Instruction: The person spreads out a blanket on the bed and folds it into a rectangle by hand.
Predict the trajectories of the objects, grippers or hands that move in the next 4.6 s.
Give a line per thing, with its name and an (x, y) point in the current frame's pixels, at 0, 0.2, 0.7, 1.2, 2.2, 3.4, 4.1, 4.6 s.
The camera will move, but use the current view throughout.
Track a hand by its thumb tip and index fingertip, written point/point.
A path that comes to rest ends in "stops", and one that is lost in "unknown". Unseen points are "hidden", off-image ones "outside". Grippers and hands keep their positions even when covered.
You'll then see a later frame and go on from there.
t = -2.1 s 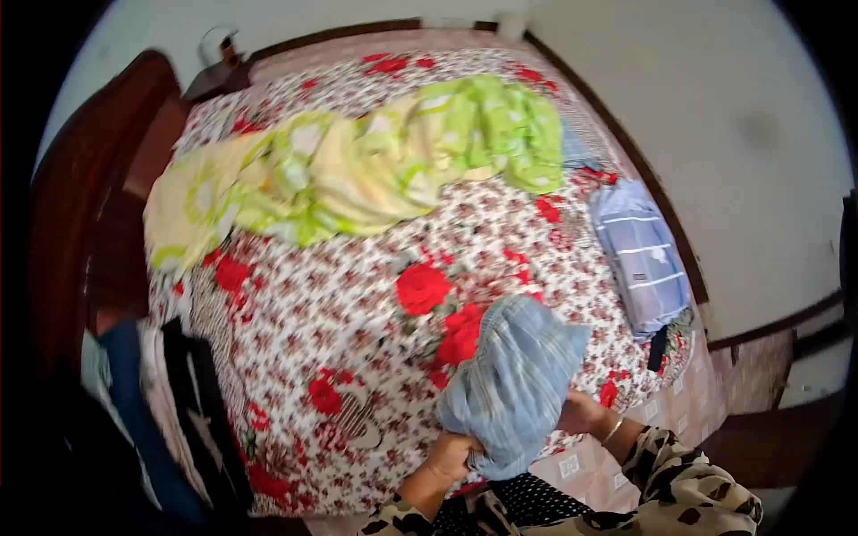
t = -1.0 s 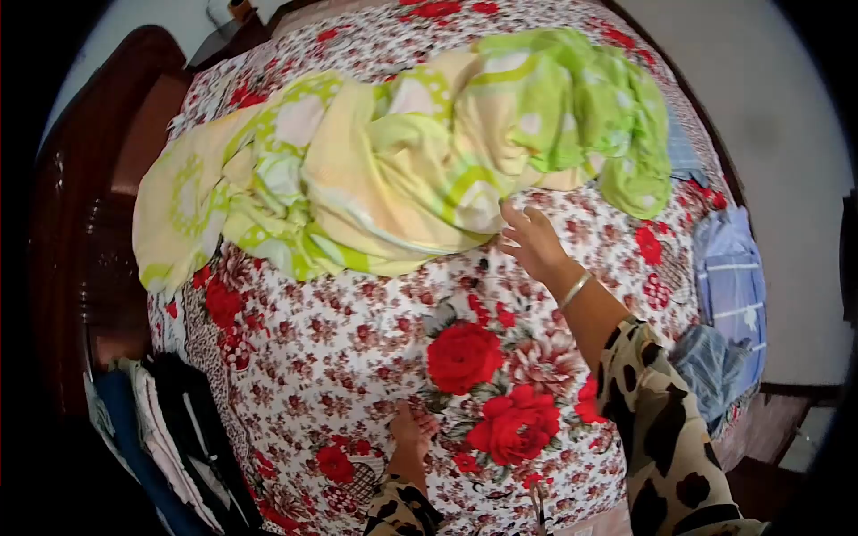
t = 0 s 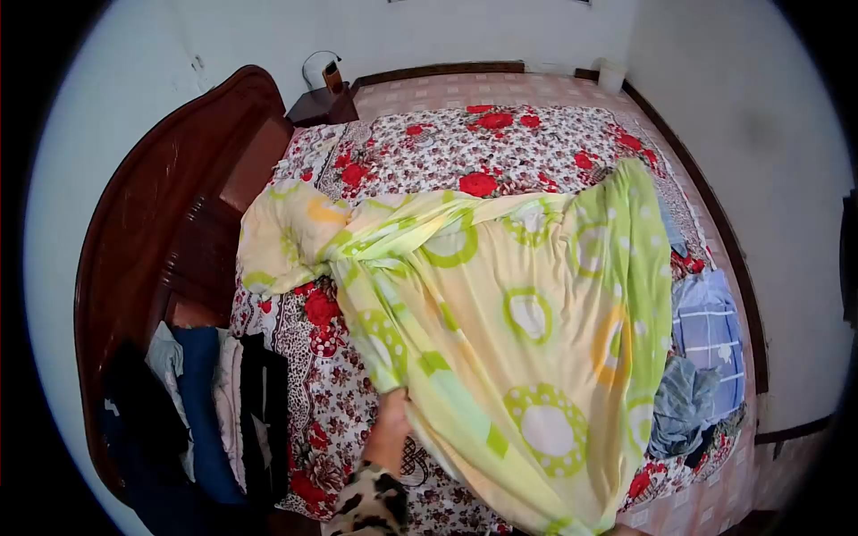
yellow and green circle-patterned blanket: (496, 315) (474, 348) (466, 367) (585, 374) (536, 383) (416, 452) (573, 428) (392, 405)
left hand: (401, 381)/(412, 375) (354, 518)/(366, 505) outside (441, 528)/(462, 518) outside outside outside outside/(208, 528)
right hand: (613, 534)/(593, 525) (616, 528)/(595, 520) (620, 430)/(601, 419) unknown

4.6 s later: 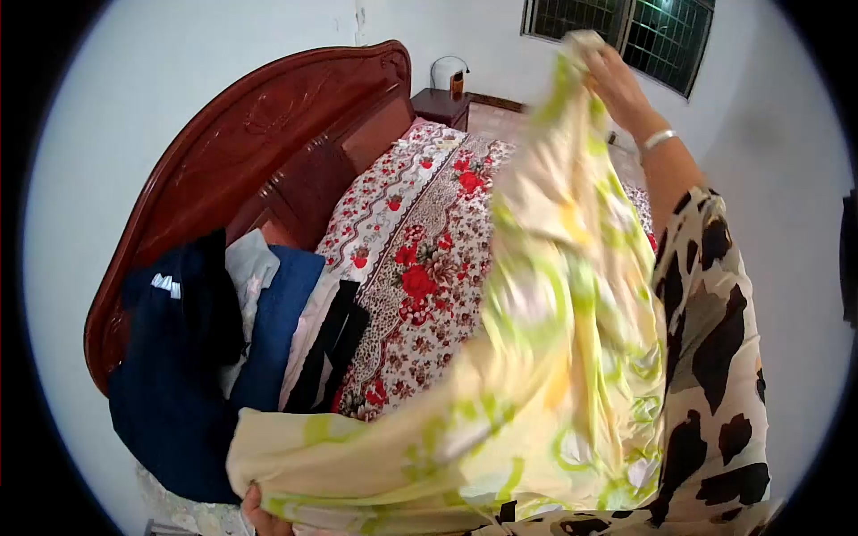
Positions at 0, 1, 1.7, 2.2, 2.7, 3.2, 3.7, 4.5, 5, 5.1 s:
yellow and green circle-patterned blanket: (543, 362) (554, 363) (620, 393) (738, 437) (619, 437) (560, 410) (560, 369) (476, 322) (450, 304) (455, 302)
left hand: (253, 482)/(267, 459) (311, 426)/(314, 426) (349, 408)/(351, 406) (261, 455)/(265, 434) (264, 527)/(255, 514) (240, 511)/(242, 517) (299, 448)/(287, 439) (410, 358)/(417, 370) stops
right hand: (587, 72)/(594, 60) outside (660, 489)/(651, 484) unknown

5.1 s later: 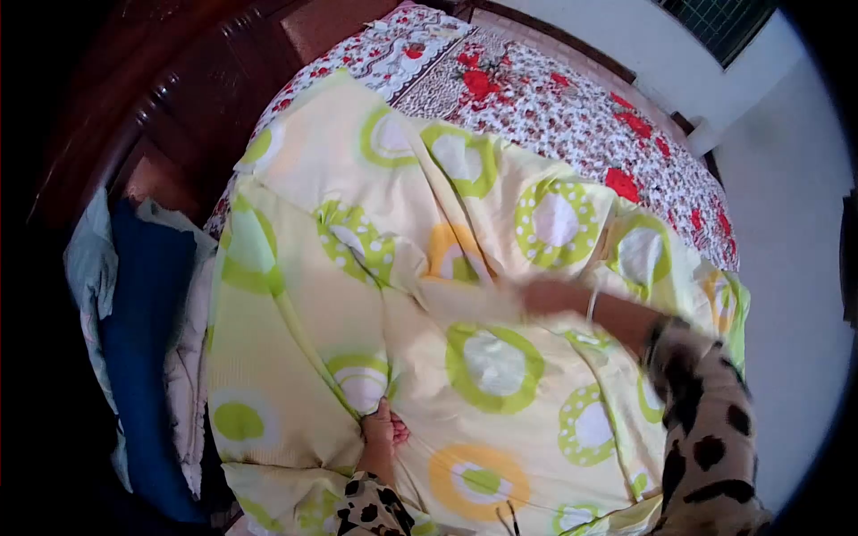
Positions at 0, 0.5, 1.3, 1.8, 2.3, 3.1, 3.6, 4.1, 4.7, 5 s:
yellow and green circle-patterned blanket: (463, 315) (475, 290) (636, 365) (648, 338) (651, 351) (667, 374) (612, 385) (672, 346) (649, 329) (649, 329)
left hand: (384, 394)/(393, 415) (383, 396)/(391, 417) (619, 385)/(618, 399) (591, 366)/(593, 374) (602, 365)/(600, 372) (614, 363)/(616, 369) (614, 376)/(614, 382) (614, 366)/(614, 371) (616, 362)/(614, 366) (608, 360)/(605, 362)
right hand: (531, 270)/(530, 271) (535, 321)/(534, 289) (687, 399)/(686, 395) (736, 320)/(750, 298) (700, 416)/(700, 409) (685, 486)/(688, 472) (609, 506)/(614, 491) (829, 315)/(833, 313) (692, 397)/(700, 384) (710, 454)/(718, 446)

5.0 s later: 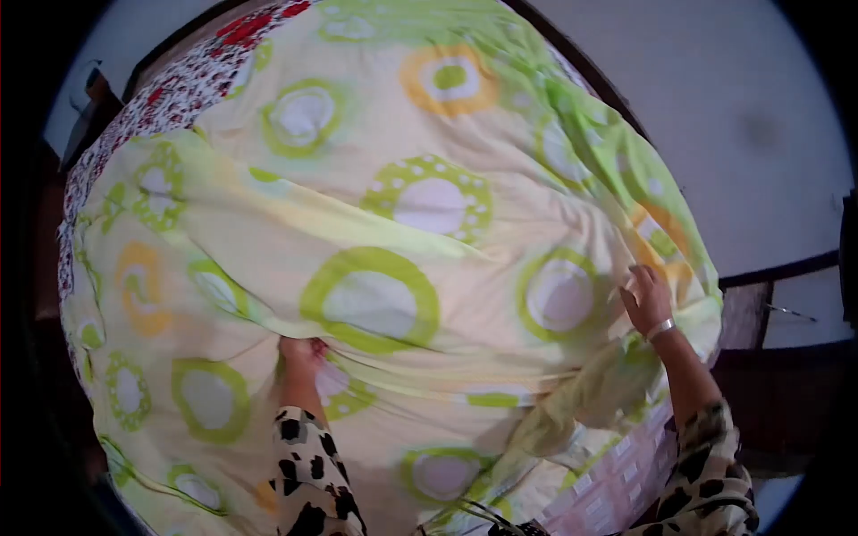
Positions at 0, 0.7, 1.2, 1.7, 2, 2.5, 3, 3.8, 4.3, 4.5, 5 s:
yellow and green circle-patterned blanket: (382, 268) (475, 310) (535, 357) (597, 301) (620, 283) (738, 279) (602, 280) (662, 309) (770, 300) (711, 285) (393, 264)
left hand: (310, 318)/(312, 321) (520, 504)/(494, 486) outside (650, 473)/(636, 455) (697, 400)/(678, 394) (769, 416)/(766, 402) (646, 440)/(637, 429) (728, 355)/(717, 342) (801, 301)/(800, 278) (751, 311)/(748, 295) (731, 301)/(723, 293)
right hand: (630, 288)/(637, 265) (713, 332)/(697, 324) (762, 376)/(759, 372) (718, 379)/(717, 364) (722, 370)/(708, 370) (790, 235)/(783, 226) (749, 284)/(749, 281) (750, 333)/(755, 316) (755, 379)/(756, 366) (761, 367)/(758, 362) (773, 303)/(770, 299)

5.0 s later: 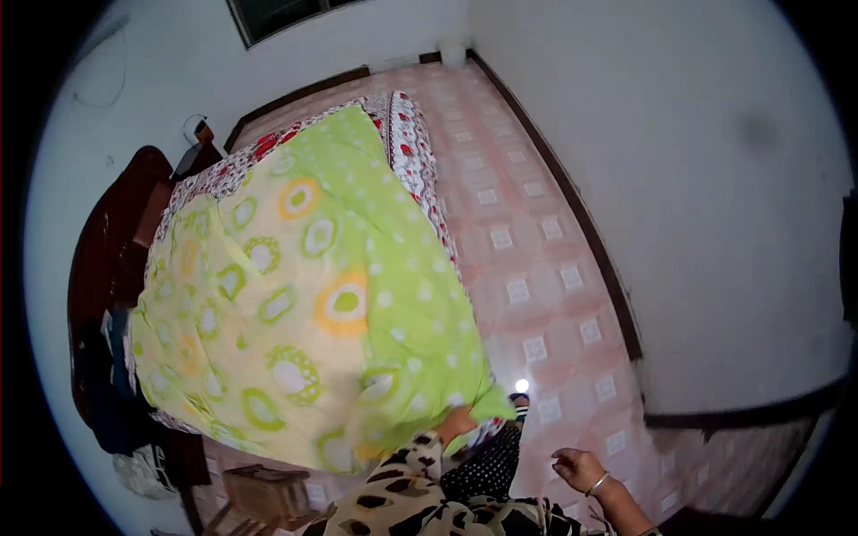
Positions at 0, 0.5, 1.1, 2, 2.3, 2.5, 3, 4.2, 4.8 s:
yellow and green circle-patterned blanket: (302, 295) (302, 295) (302, 295) (302, 295) (288, 189) (289, 169) (315, 111) (308, 349) (308, 349)
left hand: (478, 421)/(479, 407) (453, 322)/(454, 330) (448, 240)/(450, 243) unknown
right hand: (556, 464)/(556, 454) (667, 321)/(664, 320) (515, 110)/(515, 112) unknown

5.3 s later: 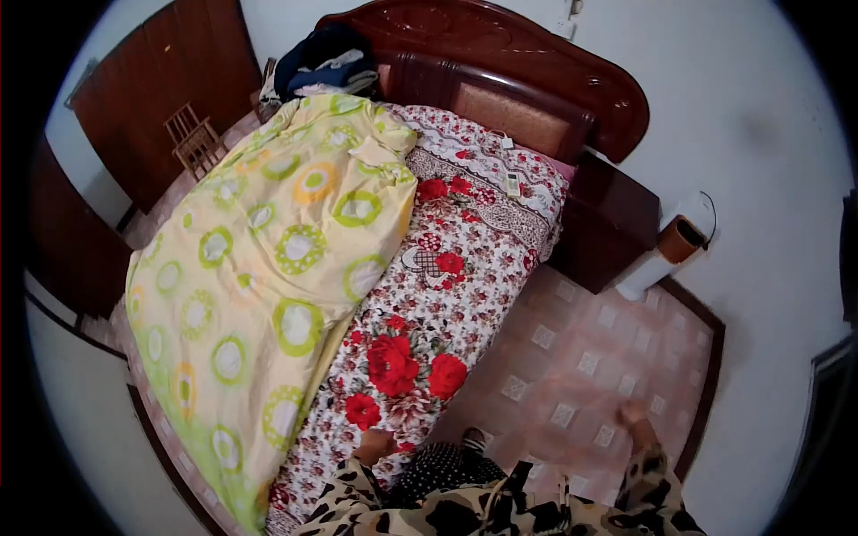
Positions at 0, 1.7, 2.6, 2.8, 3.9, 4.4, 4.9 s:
yellow and green circle-patterned blanket: (261, 268) (324, 204) (333, 229) (332, 232) (360, 222) (331, 280) (264, 369)
left hand: (392, 446)/(388, 441) (423, 280)/(427, 277) (324, 335)/(326, 331) (328, 345)/(331, 343) (417, 368)/(416, 371) (426, 366)/(431, 367) (382, 494)/(385, 490)
right hand: (619, 401)/(616, 408) (441, 140)/(437, 143) (494, 140)/(494, 142) (490, 144)/(490, 146) (561, 149)/(559, 152) (534, 181)/(534, 184) (392, 425)/(374, 418)

